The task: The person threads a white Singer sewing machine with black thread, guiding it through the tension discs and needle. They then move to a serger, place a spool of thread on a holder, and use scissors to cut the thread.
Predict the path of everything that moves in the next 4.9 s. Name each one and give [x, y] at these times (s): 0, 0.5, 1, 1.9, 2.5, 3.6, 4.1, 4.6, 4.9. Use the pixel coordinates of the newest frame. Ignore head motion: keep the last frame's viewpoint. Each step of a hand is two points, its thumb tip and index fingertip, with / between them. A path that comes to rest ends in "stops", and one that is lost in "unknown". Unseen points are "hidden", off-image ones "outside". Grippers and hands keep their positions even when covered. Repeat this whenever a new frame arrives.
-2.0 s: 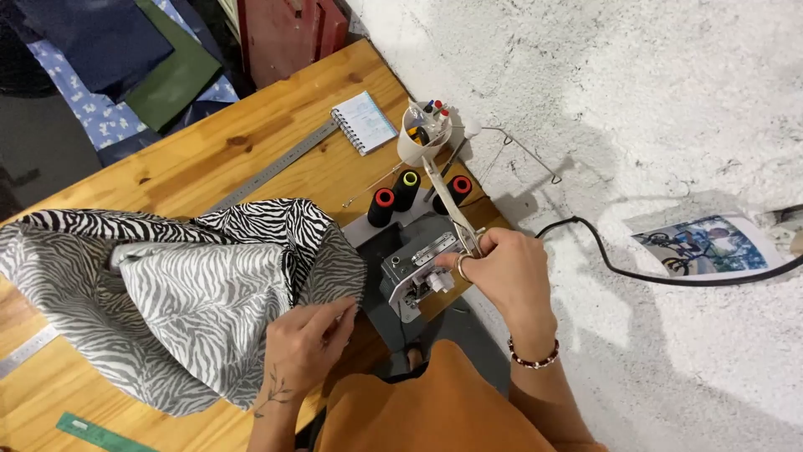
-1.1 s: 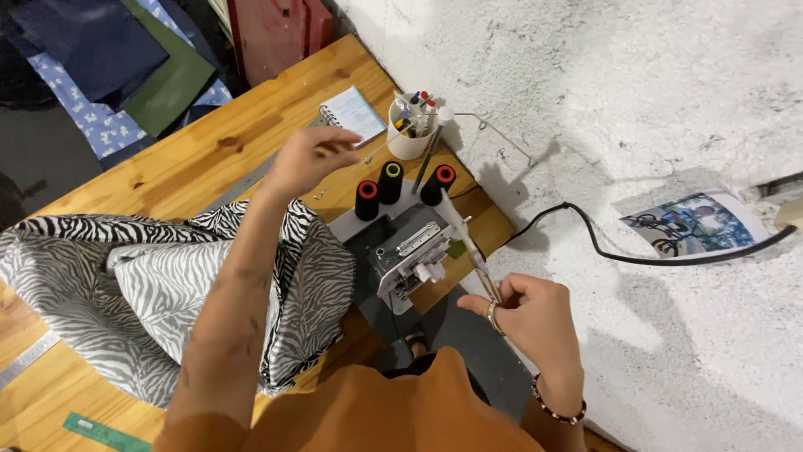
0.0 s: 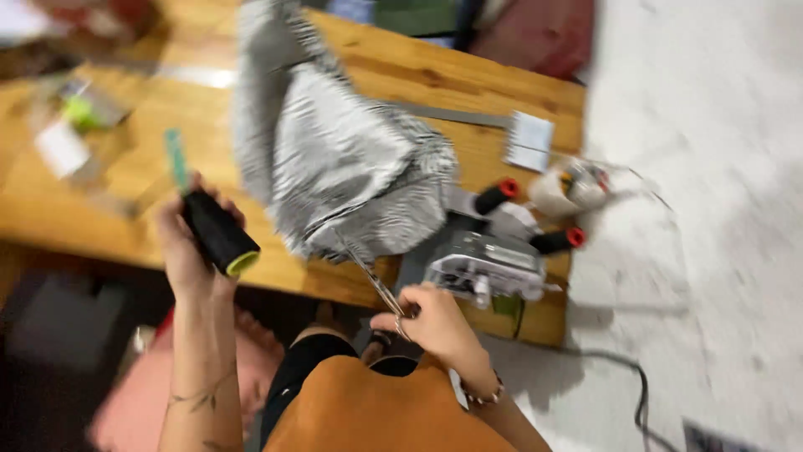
metal scissors: [379, 284] [212, 253] [220, 202] [221, 199] [208, 197] stops
black thread cone with yellow core: [221, 234] [127, 390] [24, 320] [95, 260] outside outside outside outside outside
left hand: [180, 195]/[197, 181] [75, 368]/[90, 356] outside [60, 232]/[98, 222] outside outside outside outside outside
right hand: [372, 325]/[405, 321] [211, 289]/[219, 285] [210, 232]/[223, 236] [209, 226]/[220, 207] outside outside outside outside outside

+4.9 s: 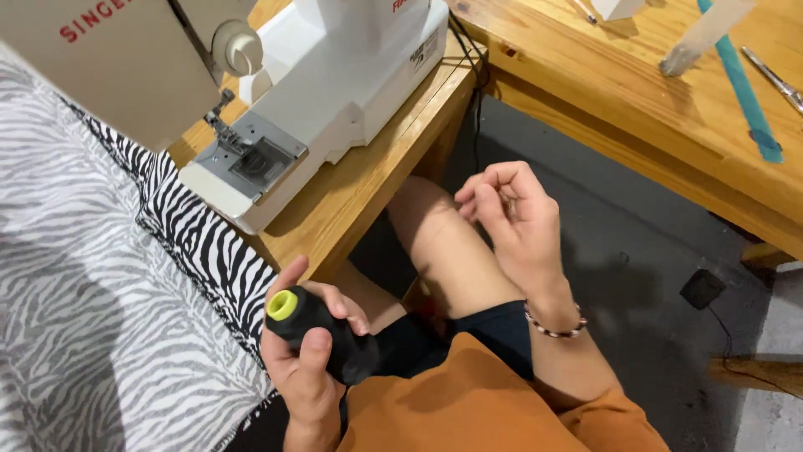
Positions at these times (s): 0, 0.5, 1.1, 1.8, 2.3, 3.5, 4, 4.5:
black thread cone with yellow core: [320, 334] [304, 364] [368, 180] [328, 158] [337, 122] stops
left hand: [321, 330]/[303, 264] [317, 345]/[280, 297] [372, 182]/[313, 127] [354, 152]/[313, 120] [388, 33]/outside outside outside outside
right hand: [480, 185]/[475, 191] [423, 171]/[431, 184] [481, 35]/[492, 25] outside outside outside unknown

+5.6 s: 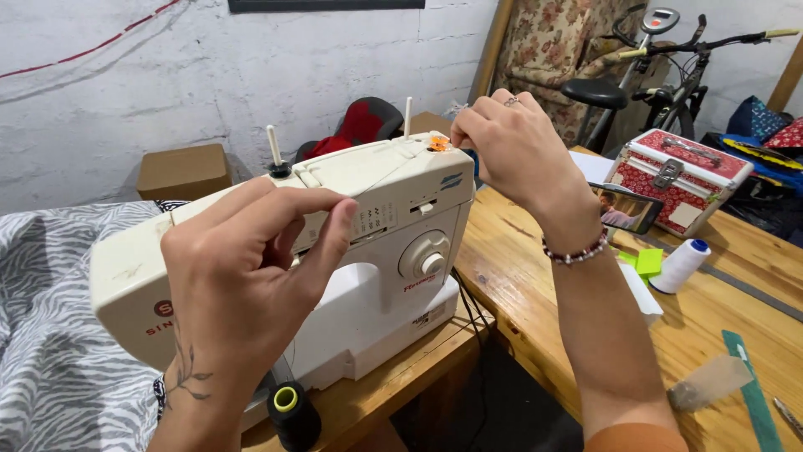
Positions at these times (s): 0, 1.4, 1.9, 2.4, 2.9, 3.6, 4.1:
left hand: [348, 199]/[346, 210] [368, 225]/[364, 235] [366, 233]/[364, 238] [372, 235]/[368, 244] [373, 239]/[369, 246] [364, 229]/[357, 246] [357, 244]/[349, 254]
right hand: [475, 137]/[462, 143] [457, 120]/[459, 134] [448, 135]/[447, 145] [454, 122]/[457, 133] [487, 146]/[478, 152] [470, 231]/[467, 231] [387, 300]/[389, 293]

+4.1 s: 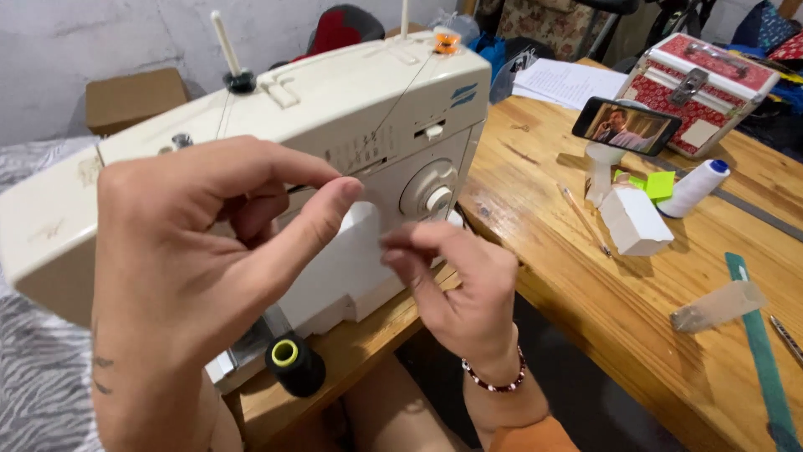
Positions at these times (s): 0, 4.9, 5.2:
left hand: [351, 182]/[342, 196] [50, 211]/[47, 212] [88, 200]/[85, 201]
right hand: [391, 248]/[392, 240] [563, 258]/[571, 266] [569, 260]/[575, 269]

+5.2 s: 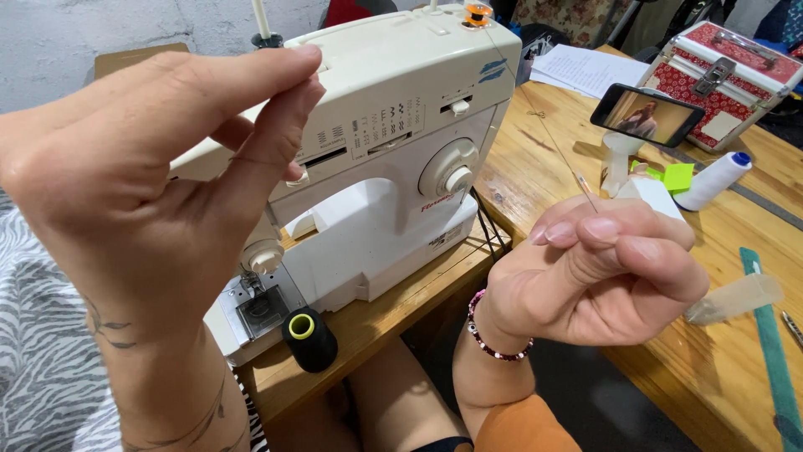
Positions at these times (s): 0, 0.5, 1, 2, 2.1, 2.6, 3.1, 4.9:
left hand: [110, 166]/[107, 168] [255, 66]/[249, 65] [322, 80]/[317, 76] [341, 98]/[343, 82] [345, 99]/[348, 82] [359, 100]/[359, 85] [365, 111]/[370, 106] unknown
right hand: [622, 240]/[626, 250] [614, 232]/[621, 243] [612, 247]/[615, 258] [612, 236]/[615, 241] [618, 227]/[617, 234] [624, 226]/[620, 229] [626, 225]/[618, 229] [682, 114]/[680, 98]

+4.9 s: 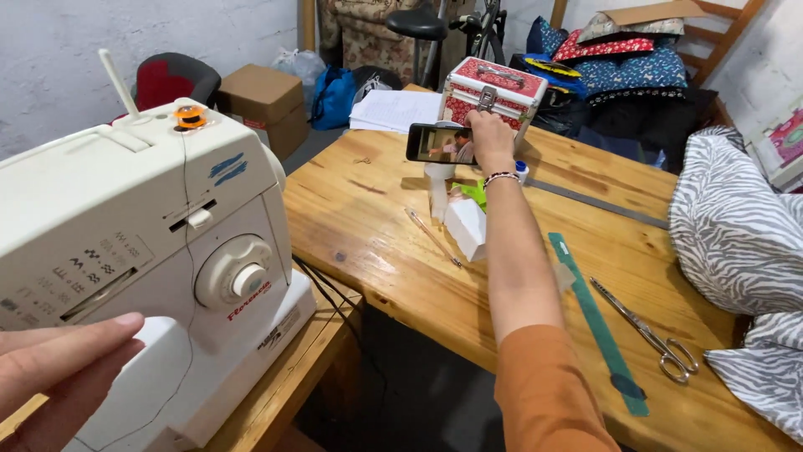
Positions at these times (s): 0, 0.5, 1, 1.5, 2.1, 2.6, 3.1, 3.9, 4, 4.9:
right hand: [477, 136]/[471, 123] [479, 61]/[477, 56] [158, 367]/[143, 298] [213, 417]/[200, 413] outside outside outside outside outside outside

